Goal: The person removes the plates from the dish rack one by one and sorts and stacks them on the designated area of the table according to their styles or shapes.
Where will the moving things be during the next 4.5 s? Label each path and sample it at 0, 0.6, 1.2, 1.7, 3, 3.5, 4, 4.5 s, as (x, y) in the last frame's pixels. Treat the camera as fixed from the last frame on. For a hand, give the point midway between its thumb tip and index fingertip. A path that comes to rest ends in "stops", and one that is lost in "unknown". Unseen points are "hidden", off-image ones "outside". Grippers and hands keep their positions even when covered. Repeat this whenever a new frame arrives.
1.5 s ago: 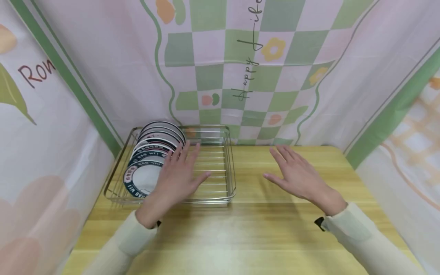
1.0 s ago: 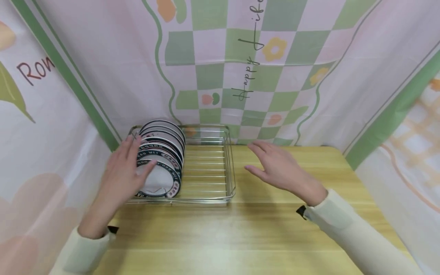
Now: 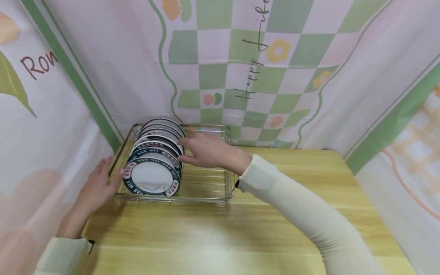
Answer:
small white plate with teal lettered rim: (151, 177) (151, 177) (151, 178) (150, 179) (215, 146) (259, 146) (282, 145) (291, 152)
left hand: (126, 162) (128, 168) (132, 173) stops
right hand: (187, 153) (171, 160) (163, 165) (163, 163) (239, 134) (282, 132) (308, 138) (320, 148)

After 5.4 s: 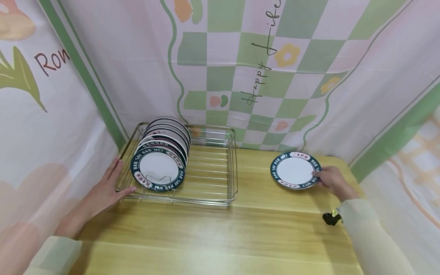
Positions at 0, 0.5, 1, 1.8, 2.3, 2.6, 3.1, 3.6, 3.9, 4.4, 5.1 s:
right hand: (325, 172) (323, 179) (321, 183) (327, 175) (317, 158) (303, 144) (269, 125) (232, 122) (219, 126) (200, 144) (182, 158)

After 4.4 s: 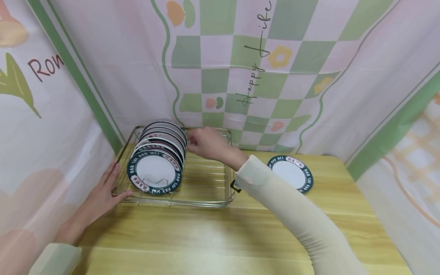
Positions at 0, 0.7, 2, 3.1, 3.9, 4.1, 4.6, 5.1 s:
small white plate with teal lettered rim: (155, 172) (155, 171) (153, 174) (151, 178) (159, 158) (167, 151) (201, 139) (239, 133)
right hand: (195, 146) (178, 160) (173, 166) (172, 173) (183, 156) (191, 150) (226, 141) (264, 135)

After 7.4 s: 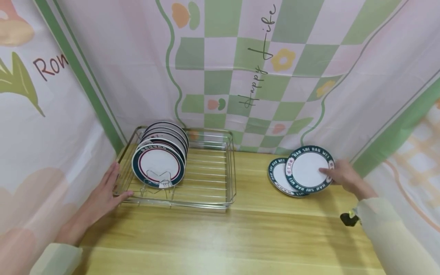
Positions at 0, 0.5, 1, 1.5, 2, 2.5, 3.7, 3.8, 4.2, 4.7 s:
small white plate with teal lettered rim: (309, 169) (311, 174) (308, 176) (305, 178) (300, 178) (294, 178) (290, 177) stops
right hand: (331, 172) (331, 179) (328, 184) (328, 188) (322, 189) (316, 189) (328, 170) (326, 167) (305, 152) (264, 134)

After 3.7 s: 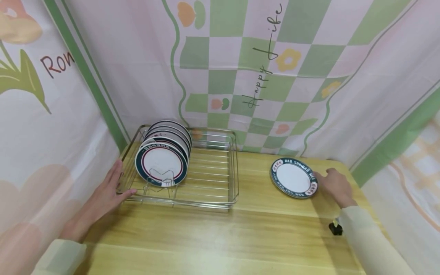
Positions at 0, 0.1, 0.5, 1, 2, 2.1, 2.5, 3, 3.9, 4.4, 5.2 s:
teal-rimmed plate with red ring: (162, 164) (162, 164) (162, 164) (162, 164) (162, 164) (162, 164) (162, 164) (160, 166) (163, 162) (179, 151) (233, 141)
right hand: (331, 171) (330, 168) (308, 153) (268, 134) (195, 152) (194, 153) (185, 156) (180, 159) (185, 157) (204, 150) (257, 141)

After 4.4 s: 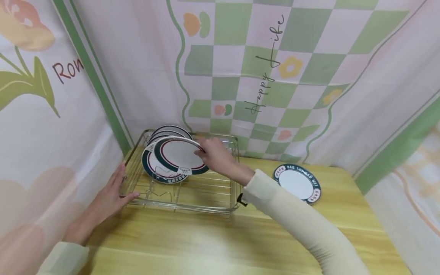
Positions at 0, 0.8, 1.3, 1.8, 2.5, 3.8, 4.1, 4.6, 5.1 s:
teal-rimmed plate with red ring: (181, 155) (235, 146) (267, 160) (286, 180) (288, 212) (271, 228) stops
right hand: (207, 154) (259, 146) (289, 161) (309, 182) (312, 214) (294, 231) (292, 233) (292, 235) (296, 235)

